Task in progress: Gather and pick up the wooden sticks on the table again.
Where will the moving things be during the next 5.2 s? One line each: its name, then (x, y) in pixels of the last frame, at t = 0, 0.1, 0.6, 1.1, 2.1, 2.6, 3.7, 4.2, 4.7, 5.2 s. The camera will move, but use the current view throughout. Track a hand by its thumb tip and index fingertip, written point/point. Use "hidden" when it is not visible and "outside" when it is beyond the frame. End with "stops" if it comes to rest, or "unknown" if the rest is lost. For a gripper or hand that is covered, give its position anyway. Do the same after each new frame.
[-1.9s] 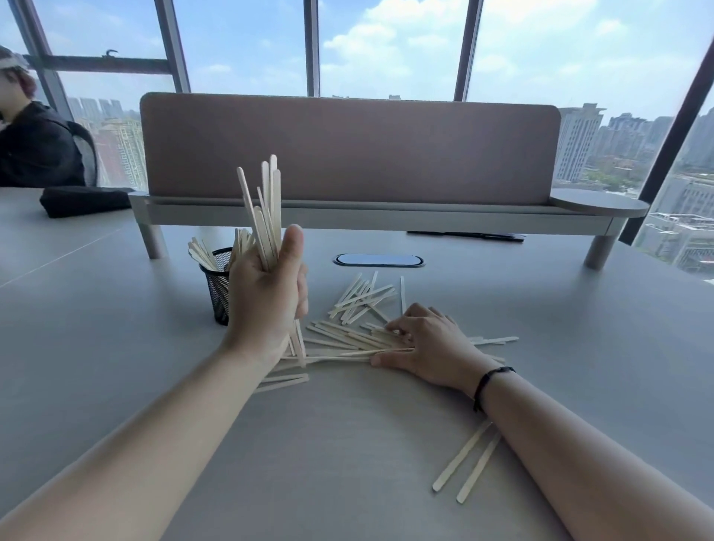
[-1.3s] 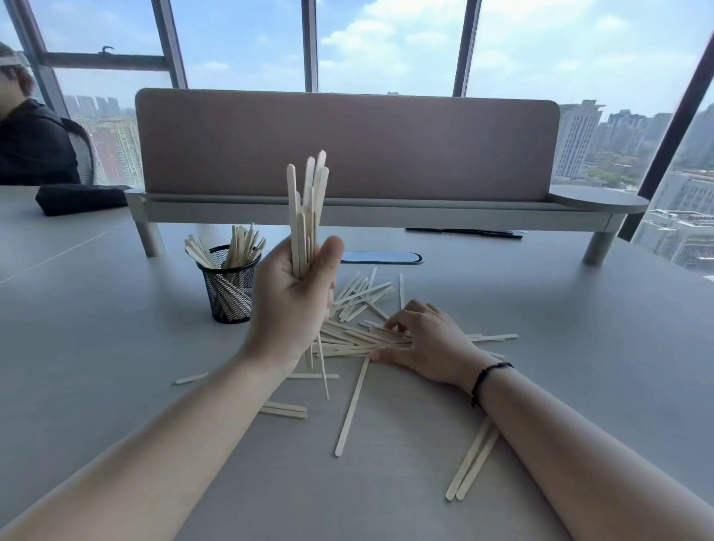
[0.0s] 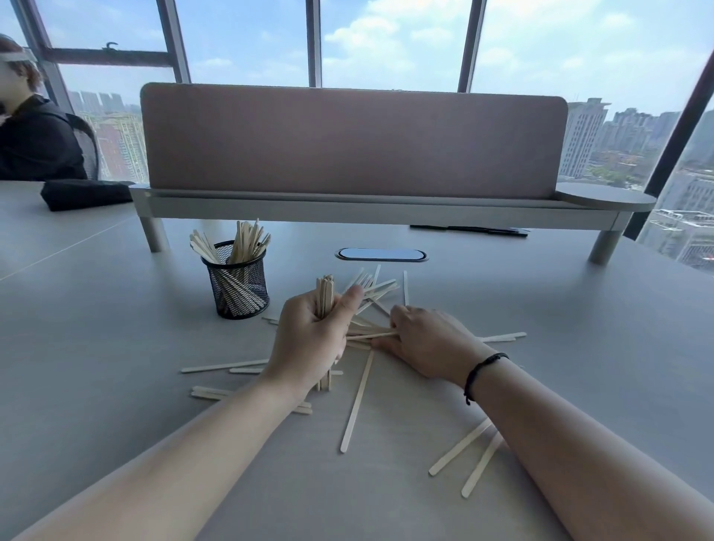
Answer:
bundle of wooden sticks: (325, 326) (320, 325) (320, 325) (321, 325) (319, 325) (318, 324) (319, 323) (315, 325) (313, 317) (234, 264)
bundle of wooden sticks: (385, 334) (385, 333) (381, 331) (384, 332) (384, 319) (421, 241) (403, 321) (404, 334) (403, 337) (315, 302)
left hand: (358, 287)/(328, 334) (354, 285)/(322, 332) (356, 286)/(321, 336) (354, 288)/(322, 339) (352, 284)/(321, 339) (349, 284)/(319, 339) (354, 285)/(324, 333) (349, 285)/(323, 329) (344, 281)/(318, 331) (252, 220)/(228, 263)
right hand: (371, 336)/(399, 327) (370, 336)/(400, 330) (377, 327)/(392, 321) (370, 334)/(395, 330) (379, 322)/(395, 321) (394, 233)/(419, 258) (370, 259)/(402, 285) (377, 254)/(415, 292) (378, 260)/(415, 298) (300, 212)/(333, 250)

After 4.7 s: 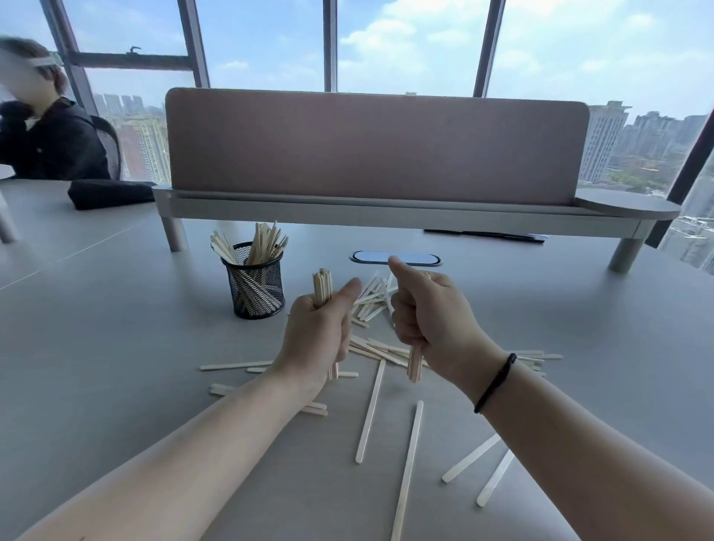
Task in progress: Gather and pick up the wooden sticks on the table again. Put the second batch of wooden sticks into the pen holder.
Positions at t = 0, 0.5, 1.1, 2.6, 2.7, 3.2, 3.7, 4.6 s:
bundle of wooden sticks: (327, 318) (251, 265) (229, 231) hidden hidden hidden hidden hidden
bundle of wooden sticks: (416, 340) (329, 303) (255, 231) hidden hidden hidden hidden hidden
bundle of wooden sticks: hidden hidden hidden (326, 331) (340, 338) (367, 342) (352, 338) (347, 340)
bundle of wooden sticks: (373, 298) hidden hidden (368, 290) (370, 293) (377, 296) (384, 312) (461, 350)
left hand: (358, 283)/(332, 332) (268, 221)/(245, 263) (240, 174)/(235, 184) (339, 388)/(343, 311) (363, 379)/(355, 308) (407, 364)/(392, 324) (431, 410)/(425, 341) (365, 373)/(356, 309)
right hand: (392, 263)/(429, 301) (316, 214)/(348, 251) (250, 165)/(253, 192) (378, 306)/(388, 289) (376, 312)/(385, 297) (380, 287)/(372, 282) (366, 300)/(365, 299) (465, 397)/(451, 319)

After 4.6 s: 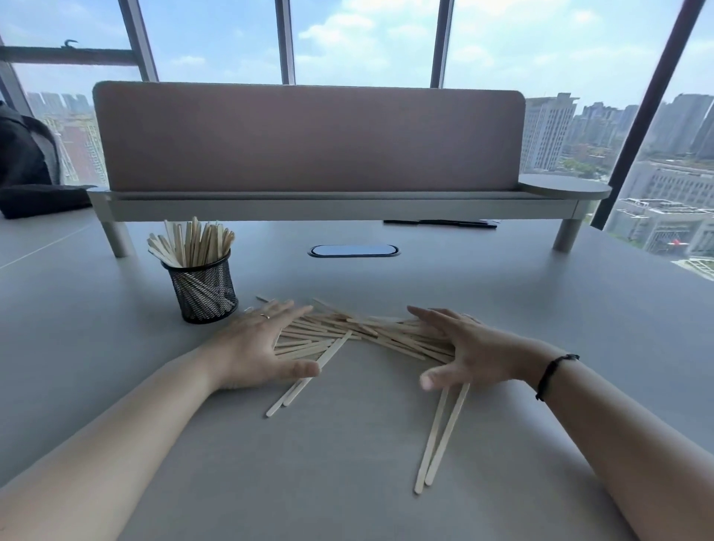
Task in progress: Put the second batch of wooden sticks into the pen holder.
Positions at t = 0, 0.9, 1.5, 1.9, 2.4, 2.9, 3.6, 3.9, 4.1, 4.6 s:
bundle of wooden sticks: (303, 337) (299, 339) (306, 338) (305, 340) (301, 340) (303, 339) (282, 283) (291, 279) (313, 323) (247, 275)
bundle of wooden sticks: (407, 337) (391, 336) (393, 335) (379, 327) (380, 329) (379, 325) (377, 316) (369, 318) (371, 322) (381, 305)
left hand: (319, 368)/(313, 306) (319, 357)/(311, 305) (312, 340)/(320, 315) (301, 337)/(316, 322) (310, 333)/(317, 327) (306, 331)/(313, 331) (307, 278)/(289, 285) (325, 301)/(299, 290) (338, 337)/(330, 308) (278, 261)/(236, 299)
right hand: (417, 383)/(407, 309) (398, 357)/(397, 323) (407, 349)/(401, 317) (364, 339)/(380, 314) (362, 333)/(386, 325) (355, 333)/(394, 332) (353, 327)/(392, 316) (348, 331)/(388, 321) (341, 338)/(374, 327) (357, 307)/(395, 307)

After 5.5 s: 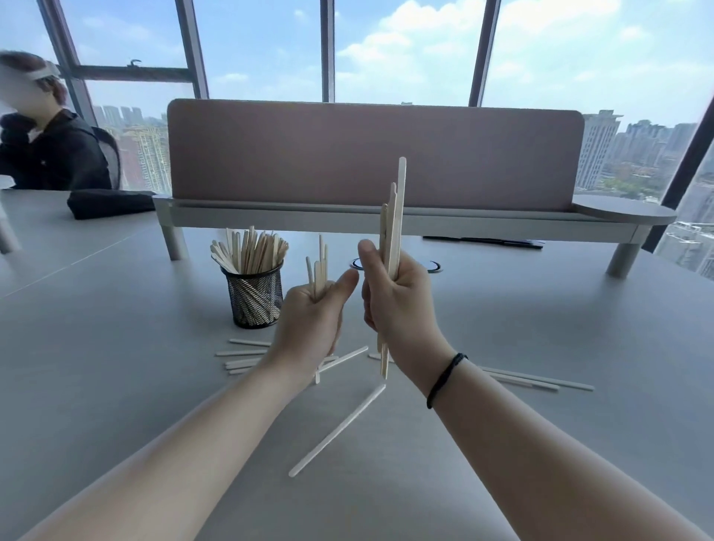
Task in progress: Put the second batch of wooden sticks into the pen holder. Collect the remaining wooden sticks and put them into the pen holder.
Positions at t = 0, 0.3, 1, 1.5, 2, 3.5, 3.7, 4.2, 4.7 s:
bundle of wooden sticks: (319, 299) (322, 305) (317, 324) (218, 203) (240, 244) hidden hidden hidden hidden
bundle of wooden sticks: (389, 268) (381, 293) (382, 332) (298, 219) (267, 242) hidden hidden hidden hidden
bundle of wooden sticks: (248, 357) (248, 357) (248, 357) (248, 357) (248, 357) (247, 348) (287, 353) (355, 349) (361, 350)
bundle of wooden sticks: (513, 379) (513, 379) (513, 379) hidden hidden (425, 368) (442, 372) (440, 379) (432, 378)
left hand: (353, 272)/(326, 319) (357, 282)/(336, 328) (339, 269)/(323, 316) (212, 135)/(214, 190) (238, 178)/(243, 194) (354, 415)/(338, 329) (345, 385)/(313, 329) (372, 356)/(374, 334) (365, 346)/(355, 327)
right hand: (361, 241)/(368, 279) (348, 269)/(370, 310) (354, 271)/(379, 317) (299, 151)/(304, 196) (249, 191)/(254, 201) (427, 355)/(428, 329) (435, 360)/(437, 330) (413, 326)/(418, 305) (454, 312)/(453, 311)

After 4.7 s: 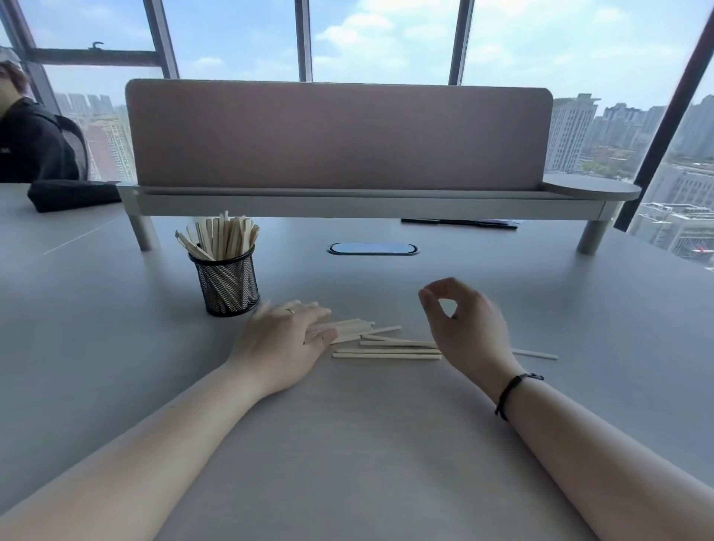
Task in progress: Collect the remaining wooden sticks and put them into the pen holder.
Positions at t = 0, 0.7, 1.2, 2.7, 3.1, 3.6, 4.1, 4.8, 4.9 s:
bundle of wooden sticks: (335, 331) (344, 333) (343, 334) (348, 334) (321, 295) (274, 293) (288, 297) stops
bundle of wooden sticks: (396, 350) (378, 351) (374, 353) (363, 341) (350, 347) (330, 355) (324, 360) (332, 341) (330, 341)
left hand: (337, 326)/(329, 309) (374, 368)/(350, 311) (372, 365)/(353, 313) (347, 335)/(340, 341) (324, 297)/(320, 311) (293, 270)/(274, 316) (308, 280)/(283, 320) (311, 283)/(279, 324) (312, 285)/(279, 324)
right hand: (423, 288)/(424, 288) (370, 298)/(366, 294) (380, 275)/(369, 282) (363, 345)/(359, 321) (347, 353)/(349, 334) (371, 338)/(370, 352) (334, 353)/(350, 362) (335, 336)/(354, 350) (321, 346)/(348, 352)

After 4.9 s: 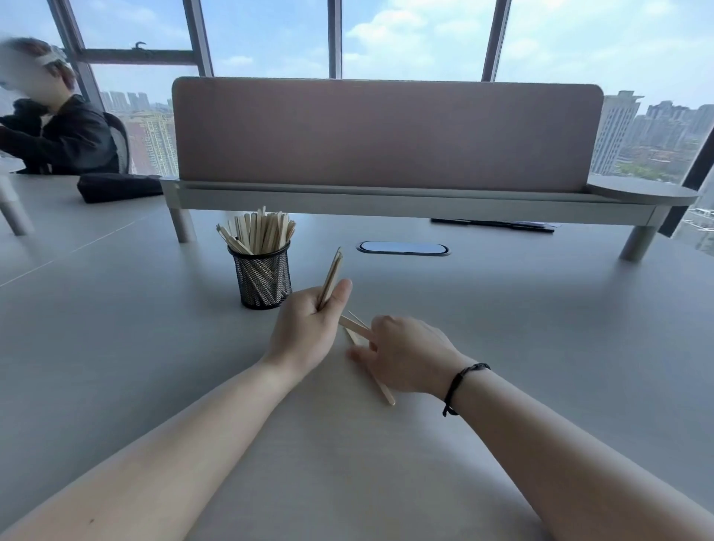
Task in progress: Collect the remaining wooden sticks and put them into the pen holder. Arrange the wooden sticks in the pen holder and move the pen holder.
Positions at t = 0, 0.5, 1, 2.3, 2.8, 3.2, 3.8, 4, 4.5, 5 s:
black mesh pen holder: (262, 276) (262, 276) (262, 276) (262, 276) (262, 276) (262, 276) (262, 276) (262, 276) (257, 275) (280, 287)
bundle of wooden sticks: (326, 294) (327, 295) (333, 298) (242, 213) (218, 183) (217, 191) (234, 226) (237, 232) (238, 246) hidden
bundle of wooden sticks: (370, 340) (371, 344) (370, 315) (335, 261) (253, 197) (249, 230) hidden hidden hidden hidden
left hand: (349, 283)/(315, 320) (348, 283)/(323, 324) (360, 288)/(345, 325) (221, 141)/(230, 213) (188, 99)/(254, 151) (194, 115)/(240, 151) (233, 199)/(235, 216) (236, 206)/(231, 217) (222, 194)/(246, 220) (229, 204)/(255, 225)
right hand: (354, 344)/(381, 351) (373, 346)/(389, 355) (357, 303)/(358, 329) (338, 182)/(351, 248) (251, 137)/(240, 165) (251, 193)/(256, 213) (266, 219)/(273, 222) (275, 241)/(270, 245) (260, 239)/(256, 242) (254, 275)/(280, 253)

